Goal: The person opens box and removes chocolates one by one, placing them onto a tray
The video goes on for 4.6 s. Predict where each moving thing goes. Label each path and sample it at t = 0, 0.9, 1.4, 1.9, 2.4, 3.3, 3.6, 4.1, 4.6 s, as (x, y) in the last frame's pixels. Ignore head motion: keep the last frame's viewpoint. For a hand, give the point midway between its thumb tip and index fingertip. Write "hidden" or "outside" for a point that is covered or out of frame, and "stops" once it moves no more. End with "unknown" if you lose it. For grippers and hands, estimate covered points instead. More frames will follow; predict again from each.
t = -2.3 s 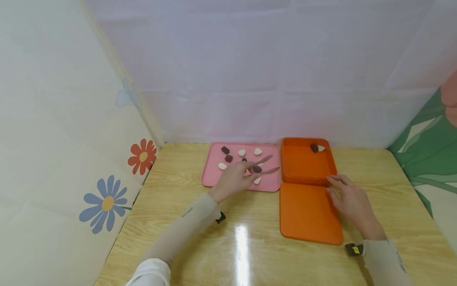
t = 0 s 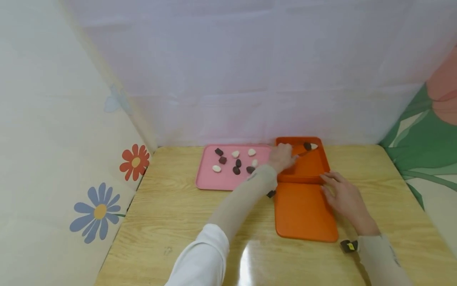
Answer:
pinkish-brown tongs: (298, 155) (301, 152) (301, 150) (301, 150) (298, 149) (289, 150) (285, 151) (282, 152) (278, 153)
dark chocolate piece: (307, 146) (307, 146) (306, 147) (307, 148) (307, 146) (301, 146) (297, 146) (294, 147) (290, 148)
left hand: (287, 158) (291, 156) (290, 154) (290, 155) (288, 152) (281, 155) (276, 157) (272, 158) (268, 159)

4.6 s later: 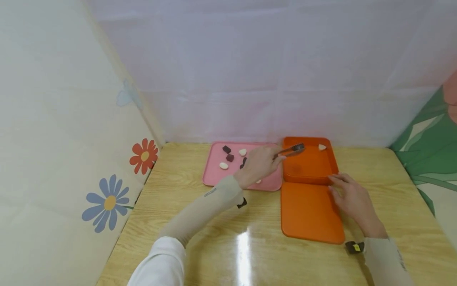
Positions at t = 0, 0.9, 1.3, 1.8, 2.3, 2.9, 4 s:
pinkish-brown tongs: (286, 153) (273, 157) (256, 162) (240, 174) (235, 181) (234, 183) (243, 176)
dark chocolate piece: (299, 148) (286, 151) (268, 156) (251, 168) (245, 174) (244, 177) (245, 179)
left hand: (276, 158) (263, 162) (249, 167) (233, 179) (225, 188) (224, 191) (235, 182)

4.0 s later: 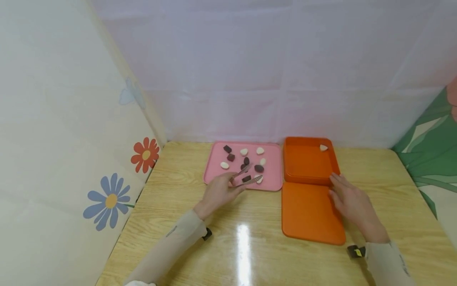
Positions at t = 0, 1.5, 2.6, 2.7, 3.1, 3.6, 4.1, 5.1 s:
pinkish-brown tongs: (243, 176) (282, 154) (303, 148) (304, 149) (311, 151) (312, 153) (313, 152) (315, 149)
left hand: (235, 182) (272, 153) (291, 150) (293, 151) (299, 153) (300, 152) stops

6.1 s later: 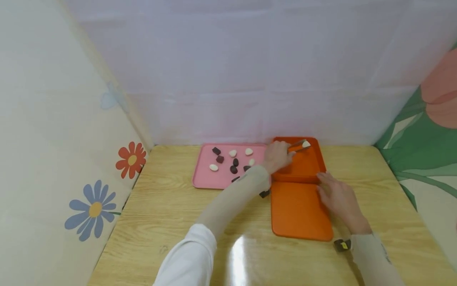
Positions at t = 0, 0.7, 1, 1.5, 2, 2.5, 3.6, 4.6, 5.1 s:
pinkish-brown tongs: (295, 149) (284, 147) (279, 150) (269, 157) (253, 163) (236, 170) (217, 180) (207, 184) (205, 185)
white chocolate piece: (306, 144) (296, 143) (292, 146) (282, 152) (267, 157) (251, 162) (230, 171) (220, 176) (219, 177)
left hand: (285, 152) (273, 153) (269, 155) (259, 160) (245, 167) (228, 175) (208, 185) (199, 190) (196, 193)

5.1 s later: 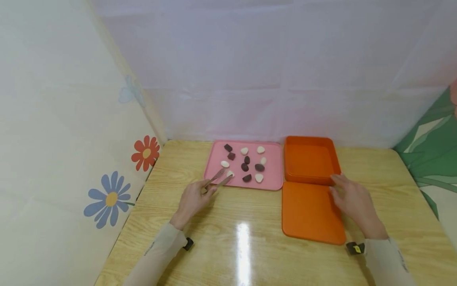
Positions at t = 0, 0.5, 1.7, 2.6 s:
pinkish-brown tongs: (216, 181) (214, 179) (198, 161) (198, 158)
left hand: (207, 189) (204, 186) (189, 167) (188, 163)

